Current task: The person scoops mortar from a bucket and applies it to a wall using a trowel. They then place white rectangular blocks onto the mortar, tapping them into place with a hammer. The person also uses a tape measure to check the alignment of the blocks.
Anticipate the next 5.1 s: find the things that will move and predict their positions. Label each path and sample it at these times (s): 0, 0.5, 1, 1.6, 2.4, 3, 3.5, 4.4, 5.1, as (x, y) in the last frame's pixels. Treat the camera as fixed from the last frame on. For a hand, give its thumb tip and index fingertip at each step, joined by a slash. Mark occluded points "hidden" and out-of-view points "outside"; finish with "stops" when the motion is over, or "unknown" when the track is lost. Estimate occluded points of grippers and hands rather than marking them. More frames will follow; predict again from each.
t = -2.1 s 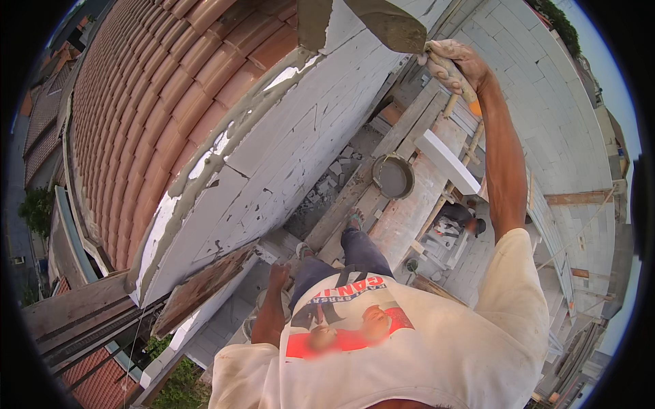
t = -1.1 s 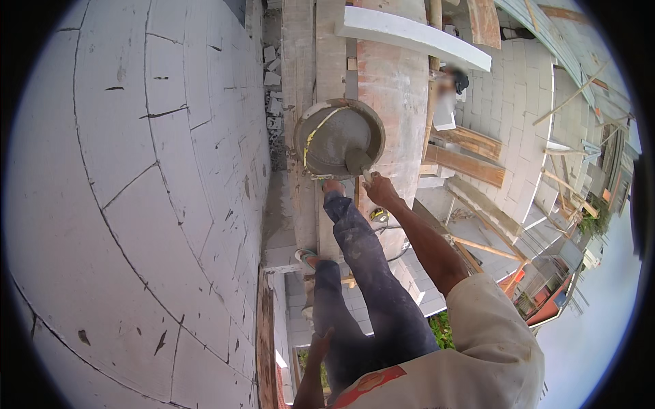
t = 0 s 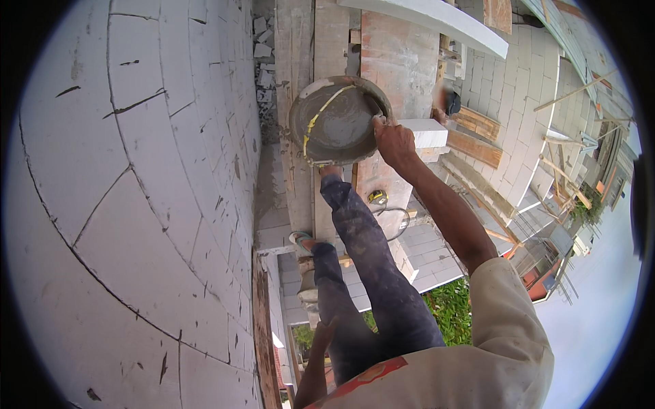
long white rectangular block: (428, 14) (428, 14) (428, 14) (414, 9) (366, 48) (343, 75) (322, 327) outside outside
left hand: (337, 318)/(326, 323) (338, 317)/(330, 321) (337, 315)/(327, 323) (339, 309)/(331, 321) (330, 313)/(329, 323) (316, 315)/(298, 309) (327, 374)/(284, 388) outside outside
right hand: (381, 128)/(379, 119) (384, 131)/(381, 117) (380, 121)/(394, 98) (446, 25)/outside (401, 54)/(387, 30) (397, 90)/(355, 49) (343, 355)/(312, 354) outside outside

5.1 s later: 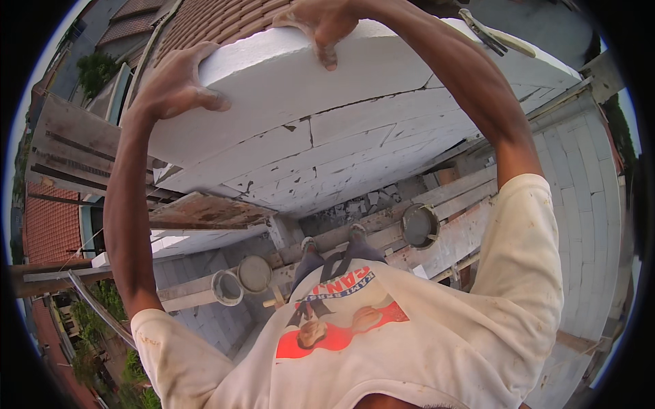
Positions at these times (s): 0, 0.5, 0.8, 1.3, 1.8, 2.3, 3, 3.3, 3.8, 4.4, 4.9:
long white rectangular block: (281, 84) (283, 82) (287, 83) (314, 71) (303, 74) (295, 76) (295, 76) (295, 76) (295, 76) (296, 81) (301, 73)
claw hammer with wooden handle: (493, 36) (493, 36) (493, 36) (493, 36) (492, 36) (497, 39) outside outside outside (456, 1) outside
left hand: (213, 107)/(213, 50) (221, 103)/(224, 60) (234, 94)/(240, 46) (252, 99)/(236, 38) (254, 90)/(238, 33) (197, 159)/(157, 139) (202, 160)/(188, 134) (200, 164)/(188, 135) (179, 143)/(132, 131) (212, 94)/(190, 66) (222, 84)/(192, 65)
right hand: (325, 63)/(276, 35) (327, 65)/(268, 31) (338, 66)/(286, 28) (516, 25)/(513, 1) (513, 52)/(512, 38) (505, 61)/(495, 58) (326, 44)/(333, 8) (325, 33)/outside (467, 9)/outside (473, 42)/(479, 20) outside

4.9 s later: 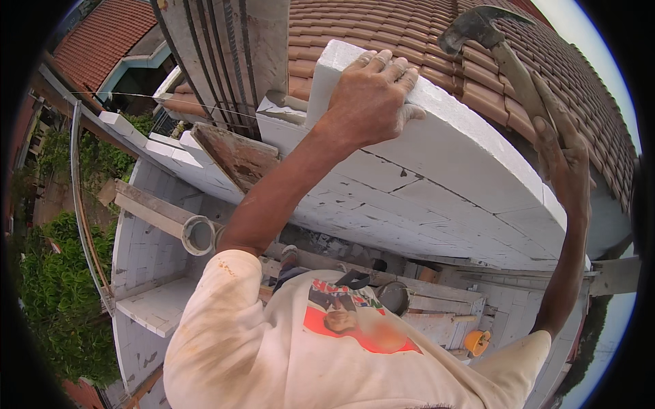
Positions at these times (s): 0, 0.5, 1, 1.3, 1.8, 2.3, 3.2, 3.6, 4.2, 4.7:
metal trowel with wooden handle: (397, 317) (397, 317) (397, 317) (397, 317) (397, 317) (397, 317) (385, 318) (392, 323) (382, 305) (391, 314)
long white rectangular block: (435, 138) (427, 125) (432, 128) (436, 139) (410, 133) stops
claw hammer with wooden handle: (514, 72) (293, 45) (318, 31) (504, 86) (497, 139) hidden hidden hidden hidden hidden
left hand: (422, 111)/(415, 72) (429, 110)/(417, 71) (433, 110)/(421, 72) (420, 124)/(422, 96) (341, 265)/(349, 250) (292, 286)/(283, 268) (280, 286)/(268, 252) (283, 286)/(272, 254) (283, 282)/(275, 249) (286, 282)/(279, 254)
right hand: (534, 125)/(541, 105) (405, 63)/(397, 39) (421, 52)/(412, 28) (521, 122)/(527, 96) (520, 171)/(518, 151) (439, 249)/(451, 243) (377, 319)/(379, 321) (386, 331)/(387, 333) (377, 306)/(373, 310) (380, 316)/(378, 321)

